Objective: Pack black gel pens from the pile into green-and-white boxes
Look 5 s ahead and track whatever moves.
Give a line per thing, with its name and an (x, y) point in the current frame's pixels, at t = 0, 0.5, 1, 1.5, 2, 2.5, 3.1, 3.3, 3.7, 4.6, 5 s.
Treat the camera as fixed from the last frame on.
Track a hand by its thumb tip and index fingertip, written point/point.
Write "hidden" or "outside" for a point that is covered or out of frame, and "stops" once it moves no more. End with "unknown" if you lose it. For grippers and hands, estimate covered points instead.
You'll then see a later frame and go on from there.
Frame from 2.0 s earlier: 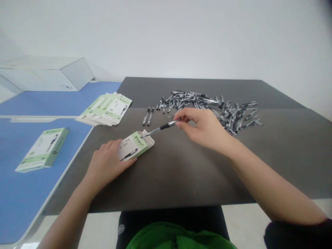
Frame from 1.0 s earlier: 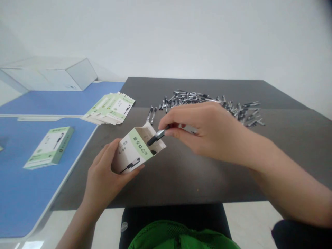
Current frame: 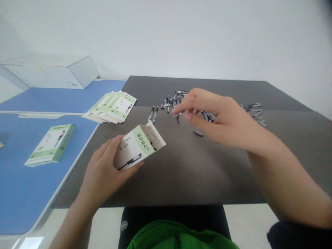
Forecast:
open green-and-white pen box: (133, 150) (130, 151) (130, 150) (125, 153) stops
clear pen barrel with black grip: (156, 114) (156, 114) (161, 115) (144, 129) (121, 135) (120, 136) (153, 157) (158, 155) (168, 150) (191, 141) (194, 141)
thin black ink refill: hidden hidden (147, 113) (147, 113) (147, 118) (147, 100) (176, 102) (178, 105) (187, 104) hidden hidden
left hand: (138, 160)/(125, 137) (134, 156)/(127, 137) (136, 157)/(128, 136) (140, 129)/(150, 137) (128, 134)/(133, 147) (140, 142)/(146, 142) (157, 153)/(166, 150) (159, 154)/(166, 151) (162, 153)/(169, 150) (171, 147)/(176, 151) (176, 149)/(180, 155)
right hand: (187, 118)/(171, 117) (175, 114)/(171, 116) (159, 123)/(161, 121) (149, 136)/(155, 143) (148, 113)/(147, 109) (147, 107)/(149, 111) (162, 106)/(167, 119) (162, 112)/(166, 126) (173, 106)/(175, 120) (203, 129)/(198, 129) (198, 136)/(196, 137)

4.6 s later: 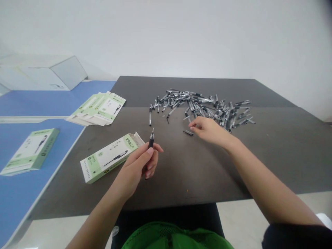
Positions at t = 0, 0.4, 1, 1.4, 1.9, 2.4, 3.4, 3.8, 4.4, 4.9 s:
clear pen barrel with black grip: (151, 145) (158, 146) (156, 131) (161, 139) (166, 144) (165, 143) (164, 141) (167, 144) (167, 147) (169, 147)
clear and black pen cap: (188, 133) (186, 135) (169, 132) (172, 143) (175, 148) (175, 147) (173, 144) (177, 147) (178, 149) (179, 151)
small silver pen tip cone: hidden hidden hidden hidden hidden (167, 107) (172, 106) (179, 127) (173, 138) (175, 138)
left hand: (156, 148)/(163, 153) (162, 150)/(167, 156) (171, 134)/(165, 140) (173, 143)/(168, 151) (175, 147)/(171, 157) (173, 144)/(170, 156) (171, 142)/(170, 153) (174, 145)/(173, 156) (177, 147)/(174, 159) (177, 149)/(175, 161)
right hand: (193, 128)/(189, 129) (188, 136)/(186, 136) (173, 122)/(172, 127) (178, 107)/(170, 106) (165, 105)/(164, 106) (170, 106)/(167, 107) (173, 106)/(172, 105) (177, 128)/(177, 126) (169, 140)/(174, 140) (171, 142)/(172, 139)

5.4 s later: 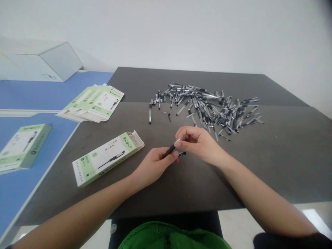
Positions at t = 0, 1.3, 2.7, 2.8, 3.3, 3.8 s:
clear pen barrel with black grip: (170, 150) (172, 151) (160, 141) (165, 141) (174, 147) (172, 151)
clear and black pen cap: (182, 154) (182, 155) (175, 144) (176, 144) (182, 138) (177, 146)
small silver pen tip cone: (178, 141) (180, 144) (164, 130) (169, 132) hidden hidden
left hand: (179, 152)/(177, 164) (181, 155)/(177, 166) (173, 142)/(170, 154) (174, 142)/(173, 152) (175, 147)/(177, 158) (172, 152)/(169, 163)
right hand: (173, 145)/(177, 143) (175, 147)/(177, 145) (175, 148)/(173, 142) (178, 142)/(179, 143) (184, 133)/(184, 135) (176, 145)/(179, 145)

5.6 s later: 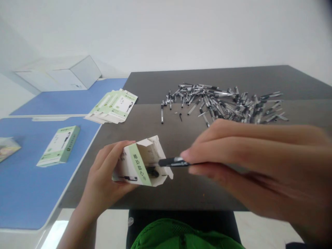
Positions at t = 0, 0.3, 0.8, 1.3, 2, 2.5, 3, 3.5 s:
open green-and-white pen box: (132, 163) (134, 159) (137, 157) (137, 160) (123, 152) (118, 153) (126, 151) (115, 158)
clear pen barrel with black grip: hidden (150, 159) (154, 147) (156, 151) hidden hidden hidden hidden
clear pen barrel with black grip: (162, 114) (162, 114) (162, 114) (162, 114) (162, 114) (162, 114) (161, 111) (150, 140)
left hand: (139, 169)/(135, 143) (139, 166)/(135, 141) (143, 166)/(135, 141) (142, 169)/(136, 142) (128, 162)/(117, 137) (128, 161)/(114, 137) (135, 154)/(128, 138) (148, 133)/(157, 146)

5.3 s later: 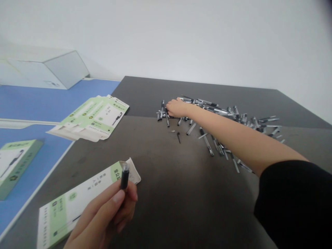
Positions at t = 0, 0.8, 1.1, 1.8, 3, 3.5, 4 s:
clear pen barrel with black grip: (124, 183) (127, 177) (136, 167) (163, 173) (171, 189) (142, 174) (143, 171)
capped black gel pen: (168, 119) (169, 136) (131, 161) stops
thin black ink refill: hidden (168, 118) (181, 123) (230, 158) (236, 194) hidden hidden
thin black ink refill: hidden hidden (182, 126) (208, 186) stops
left hand: (127, 185)/(131, 203) (129, 183)/(135, 196) (141, 177)/(144, 187) (165, 186)/(169, 190) (174, 203)/(178, 205) (146, 191)/(155, 193) (144, 186)/(152, 190)
right hand: (169, 112)/(168, 110) (177, 118)/(176, 120) (187, 126)/(186, 129) (227, 160)/(219, 143) (226, 194)/(213, 206) (196, 131)/(189, 129) (174, 133)/(178, 133)

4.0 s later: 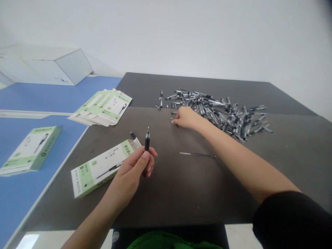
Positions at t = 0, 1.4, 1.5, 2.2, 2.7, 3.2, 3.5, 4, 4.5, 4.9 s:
clear pen barrel with black grip: (147, 145) (152, 147) (154, 148) (157, 151) (157, 155) (167, 166) (171, 163) (171, 159) (167, 158) (185, 171)
small silver pen tip cone: (172, 120) (161, 128) (161, 132) (158, 147) (168, 151) (189, 154) (189, 156) (191, 153) (176, 148) (198, 163)
left hand: (149, 151)/(155, 156) (154, 154)/(160, 160) (156, 154)/(161, 160) (159, 158)/(164, 160) (160, 162)/(155, 163) (163, 153)/(169, 156) (172, 163)/(168, 171) (167, 160)/(167, 173) (167, 163)/(168, 161) (185, 177)/(187, 173)
right hand: (172, 121)/(176, 121) (165, 128)/(160, 129) (165, 135)/(158, 131) (161, 149)/(162, 145) (159, 156)/(167, 149) (175, 158)/(179, 151) (174, 161)/(177, 155) (176, 155)/(179, 151) (232, 142)/(229, 139) (232, 145)/(228, 145)

